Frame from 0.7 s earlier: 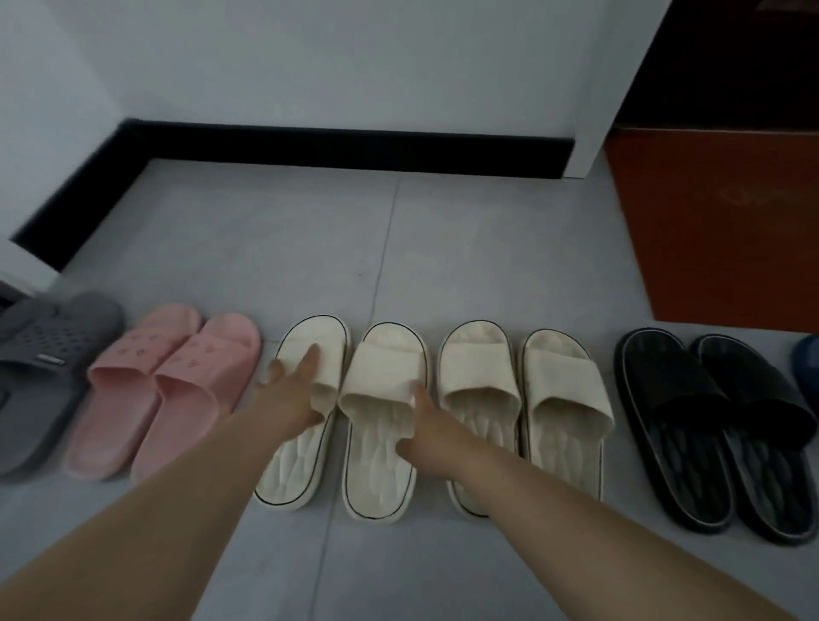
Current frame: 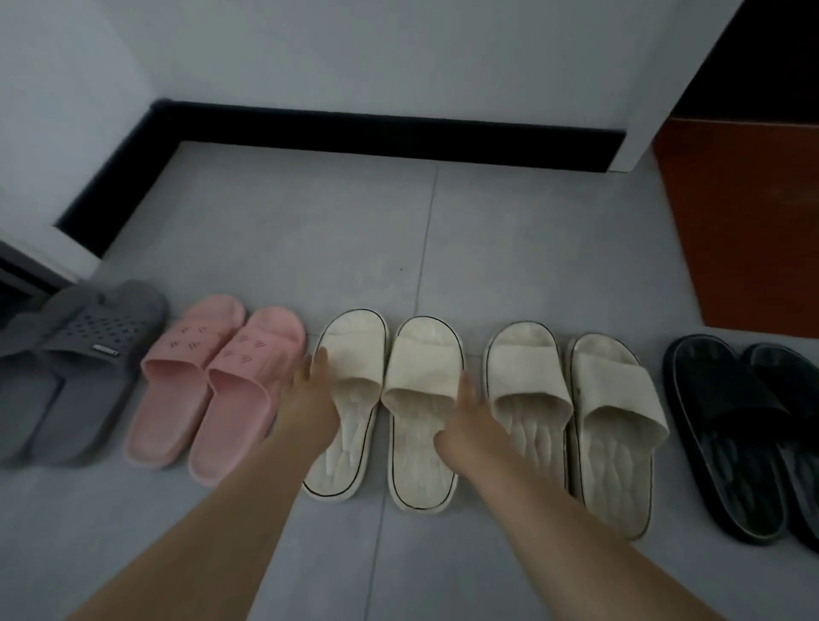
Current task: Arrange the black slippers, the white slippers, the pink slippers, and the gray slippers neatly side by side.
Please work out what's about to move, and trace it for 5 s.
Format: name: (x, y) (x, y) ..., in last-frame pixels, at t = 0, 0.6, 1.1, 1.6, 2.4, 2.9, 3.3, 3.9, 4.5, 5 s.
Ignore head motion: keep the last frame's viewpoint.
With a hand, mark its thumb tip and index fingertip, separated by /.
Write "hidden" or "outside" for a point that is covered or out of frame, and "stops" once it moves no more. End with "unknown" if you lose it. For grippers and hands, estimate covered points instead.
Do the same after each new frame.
pink slipper (left foot): (183, 379) (179, 374) (191, 376) (198, 355) stops
pink slipper (right foot): (248, 391) (248, 391) (244, 387) (249, 373) stops
gray perforated slipper (left foot): (28, 365) (28, 365) (28, 365) (28, 365) (7, 353) outside hidden hidden hidden hidden
gray perforated slipper (right foot): (99, 371) (99, 371) (99, 371) (96, 369) (123, 364) (111, 345) (111, 345) hidden hidden hidden
left hand: (319, 398)/(316, 345) (164, 373)/(170, 366) (188, 381)/(205, 374) (76, 376)/(77, 363) (58, 344)/(67, 358) (282, 389)/(300, 362) (353, 380)/(359, 324) (473, 390)/(477, 323) (507, 435)/(533, 394) (506, 436)/(530, 390)
right hand: (448, 430)/(467, 366) (274, 422)/(264, 403) (231, 423)/(256, 396) (194, 437)/(178, 413) (181, 404)/(207, 355) (436, 438)/(475, 409) (457, 415)/(461, 383) (572, 448)/(594, 431) (545, 438)/(556, 410) (544, 441)/(555, 409)

